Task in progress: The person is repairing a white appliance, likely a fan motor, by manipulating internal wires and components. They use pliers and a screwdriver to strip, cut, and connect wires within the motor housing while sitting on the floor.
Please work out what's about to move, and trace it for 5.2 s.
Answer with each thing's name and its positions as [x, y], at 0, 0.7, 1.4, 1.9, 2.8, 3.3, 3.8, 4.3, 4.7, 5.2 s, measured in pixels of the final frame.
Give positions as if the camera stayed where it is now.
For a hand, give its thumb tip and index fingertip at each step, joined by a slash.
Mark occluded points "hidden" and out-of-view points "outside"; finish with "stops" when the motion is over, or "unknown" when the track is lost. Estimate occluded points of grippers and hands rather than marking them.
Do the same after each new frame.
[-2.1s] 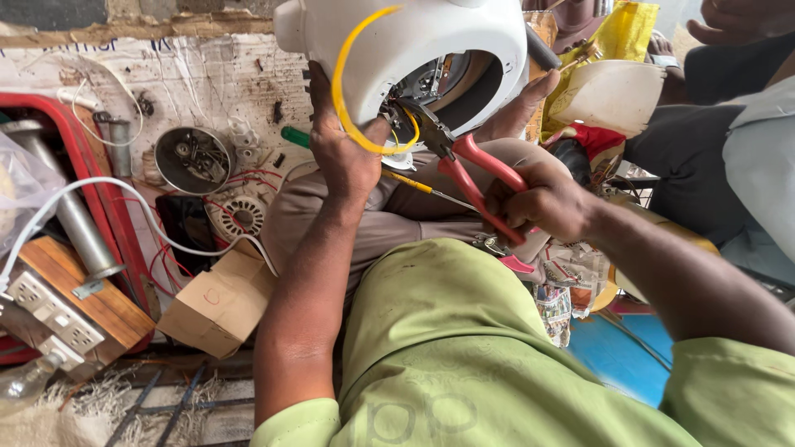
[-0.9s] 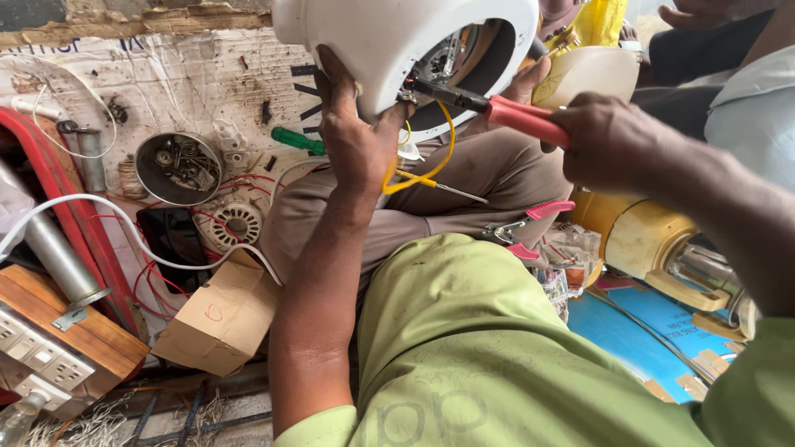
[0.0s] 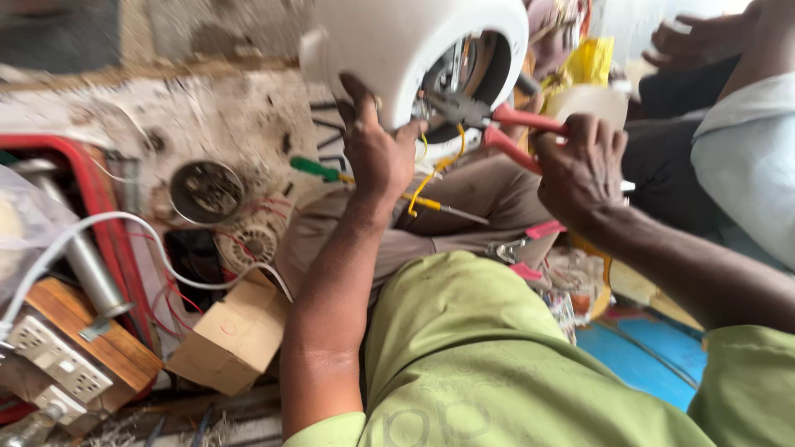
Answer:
white round appliance housing: [422, 56] [426, 52] [428, 55] [427, 59] [423, 70] [424, 38] [406, 54] [397, 88] [411, 87] [413, 76]
large red-handled pliers: [494, 124] [475, 178] [467, 159] [464, 159] [461, 159] [478, 148] [577, 164] [533, 101] [521, 113] [521, 102]
small red-handled wire stripper: [519, 250] [519, 250] [519, 250] [519, 250] [519, 250] [519, 250] [519, 250] [519, 250] [519, 250] [554, 233]
left hand: [420, 124]/[342, 76] [408, 126]/[336, 64] [401, 125]/[333, 63] [398, 128]/[328, 63] [388, 134]/[321, 76] [399, 134]/[333, 70] [372, 122]/[305, 64] [348, 103]/[308, 47] [367, 75]/[347, 6] [371, 58]/[385, 37]
right hand: [550, 166]/[538, 149] [544, 251]/[508, 228] [524, 230]/[469, 213] [527, 223]/[479, 214] [522, 215]/[509, 213] [526, 190]/[485, 156] [612, 224]/[589, 212] [565, 120]/[552, 97] [562, 121]/[559, 101] [577, 234]/[568, 221]

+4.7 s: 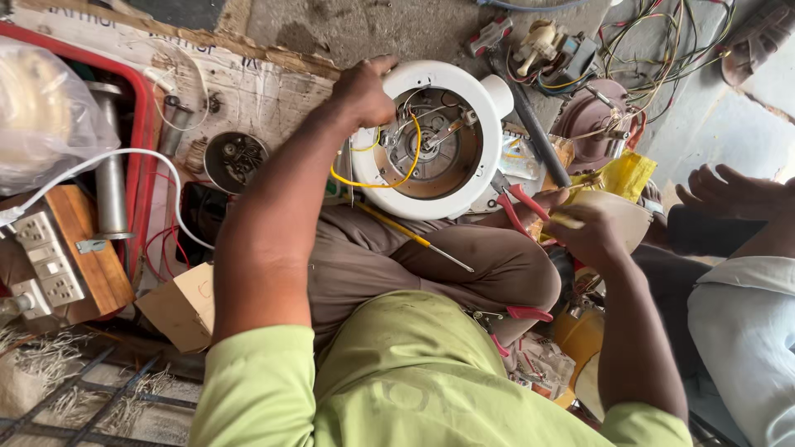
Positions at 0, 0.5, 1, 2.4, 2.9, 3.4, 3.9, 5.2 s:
white round appliance housing: [425, 140] [430, 125] [433, 125] [446, 124] [450, 120] [451, 117] stops
small red-handled wire stripper: [501, 324] [511, 290] [526, 303] [591, 229] [434, 147] [440, 135] [445, 132] [456, 131]
yellow lead wire: [407, 171] [407, 171] [407, 171] [407, 157] [424, 121] [434, 113] [393, 153] [427, 152]
left hand: [390, 117]/[395, 59] [398, 105]/[416, 92] [392, 114]/[384, 94] [400, 103]/[401, 103] [398, 102]/[401, 102] [397, 98]/[399, 101] [401, 98]/[399, 98] [398, 90]/[399, 92]
right hand: [551, 219]/[554, 201] [525, 325]/[523, 310] [511, 334]/[510, 326] [534, 275]/[513, 256] [418, 157]/[383, 165] [425, 140]/[393, 153] [429, 126]/[391, 159] [438, 128]/[400, 159]

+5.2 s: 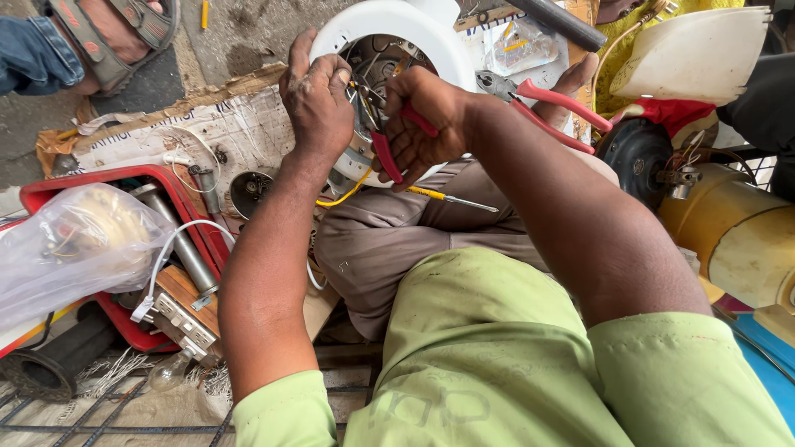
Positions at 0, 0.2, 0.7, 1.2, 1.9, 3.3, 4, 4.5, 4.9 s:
white round appliance housing: [391, 84] [391, 86] [397, 92] [397, 92] [408, 81] [392, 104] [390, 103] [373, 136] [373, 136]
small red-handled wire stripper: [388, 127] [393, 131] [387, 132] [386, 134] [387, 127] [631, 150] [628, 272] [576, 273] [591, 258]
yellow lead wire: [348, 192] [355, 188] [329, 185] [329, 185] [363, 161] [376, 148] [380, 148] [383, 135] [314, 203]
left hand: [341, 71]/[344, 72] [338, 72]/[341, 71] [273, 80]/[275, 75] [347, 77]/[347, 69] [349, 76]/[350, 77] [254, 100]/[244, 88] [347, 83]/[345, 84] [334, 157]/[324, 135] [279, 256]/[277, 250]
right hand: [387, 109]/[372, 157] [393, 113]/[373, 163] [392, 111]/[367, 162] [395, 112]/[361, 153] [390, 108]/[369, 153] [667, 165]/[607, 146] [641, 292]/[614, 272] [592, 285]/[590, 262] [601, 278]/[590, 271]

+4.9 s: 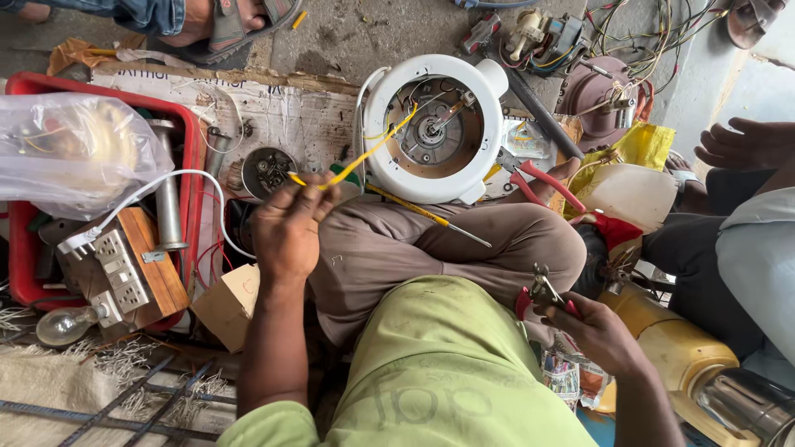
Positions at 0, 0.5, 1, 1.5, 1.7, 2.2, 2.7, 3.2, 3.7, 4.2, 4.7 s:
small red-handled wire stripper: [543, 296] [590, 278] [586, 276] [476, 222] [377, 201] [367, 190] [368, 188] [376, 175] [427, 227] [476, 211] [520, 203]
yellow lead wire: [363, 158] [338, 139] [338, 139] [336, 136] [339, 141] [334, 140] [337, 143] [381, 135] [381, 135] [381, 135] [376, 105]
short yellow wire offcut: hidden hidden hidden hidden hidden hidden hidden [241, 160] [208, 210] [254, 205] [254, 205]
left hand: [312, 189]/[317, 180] [281, 161]/[276, 152] [277, 164]/[273, 153] [276, 160]/[270, 149] [280, 163]/[277, 152] [280, 164]/[278, 153] [282, 166]/[280, 157] [230, 165]/[233, 154] [199, 202]/[201, 193] [339, 161]/[328, 145] [385, 111]/[383, 97]
right hand: [549, 311]/[539, 308] [581, 295]/[593, 289] [561, 294]/[579, 267] [474, 243]/[461, 217] [383, 216]/[364, 201] [364, 206]/[352, 191] [361, 206]/[353, 192] [356, 199]/[361, 191] [428, 261]/[407, 224] [474, 237]/[452, 209] [519, 226]/[492, 195]

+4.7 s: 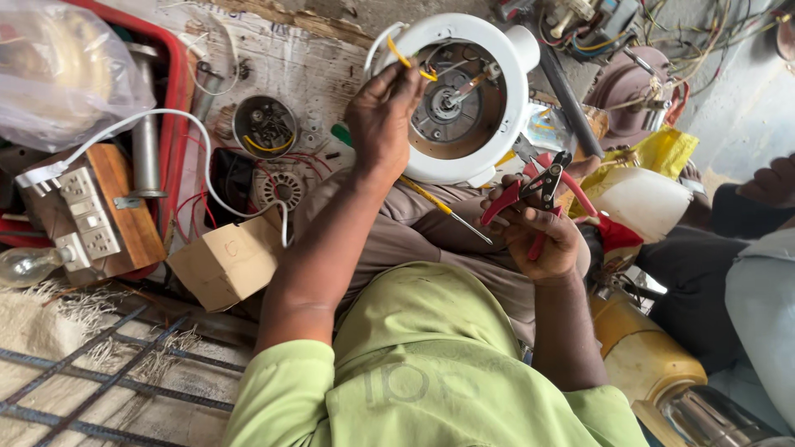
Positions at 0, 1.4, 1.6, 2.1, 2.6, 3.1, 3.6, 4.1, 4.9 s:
small red-handled wire stripper: [537, 192] [492, 92] [493, 92] [496, 97] [498, 95] [495, 109] [488, 104] [546, 108] [518, 291]
yellow lead wire: [407, 62] [472, 61] [476, 63] [482, 61] [483, 60] [477, 71] [460, 73] [445, 55] [414, 47]
left hand: [414, 71]/[414, 56] [462, 77]/[471, 69] [462, 82]/[471, 72] [470, 82]/[476, 73] [474, 82]/[474, 69] [496, 120]/[473, 101] [491, 105]/[453, 99] [484, 90]/[452, 82] [427, 67]/[420, 49]
right hand: [533, 216]/[508, 181] [477, 138]/[516, 60] [479, 137]/[517, 64] [485, 125]/[509, 89] [485, 134]/[520, 83] [501, 136]/[506, 99] [477, 140]/[500, 110] [496, 113]/[501, 104] [537, 299]/[537, 289]

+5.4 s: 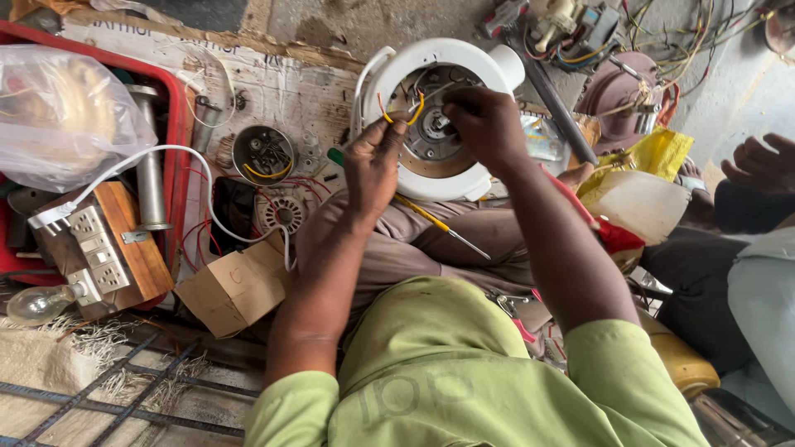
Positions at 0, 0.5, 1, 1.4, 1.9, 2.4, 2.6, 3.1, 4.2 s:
yellow lead wire: [404, 119] [399, 116] [396, 112] [406, 93] [403, 108] [407, 96] [413, 107] stops
left hand: [402, 124]/[406, 113] [416, 128]/[398, 103] [401, 115]/[397, 109] [415, 76]/[411, 74] [418, 96]/[419, 95] [415, 116]/[418, 97] [456, 132]/[456, 123] [458, 148]/[463, 139] [457, 148]/[462, 136]
right hand: [450, 109]/[444, 101] [454, 102]/[450, 92] [527, 140]/[524, 130] [520, 148]/[520, 138] [419, 101]/[413, 84] [468, 97]/[466, 86] [488, 119]/[486, 112] [477, 156]/[475, 154] [465, 153]/[464, 145]

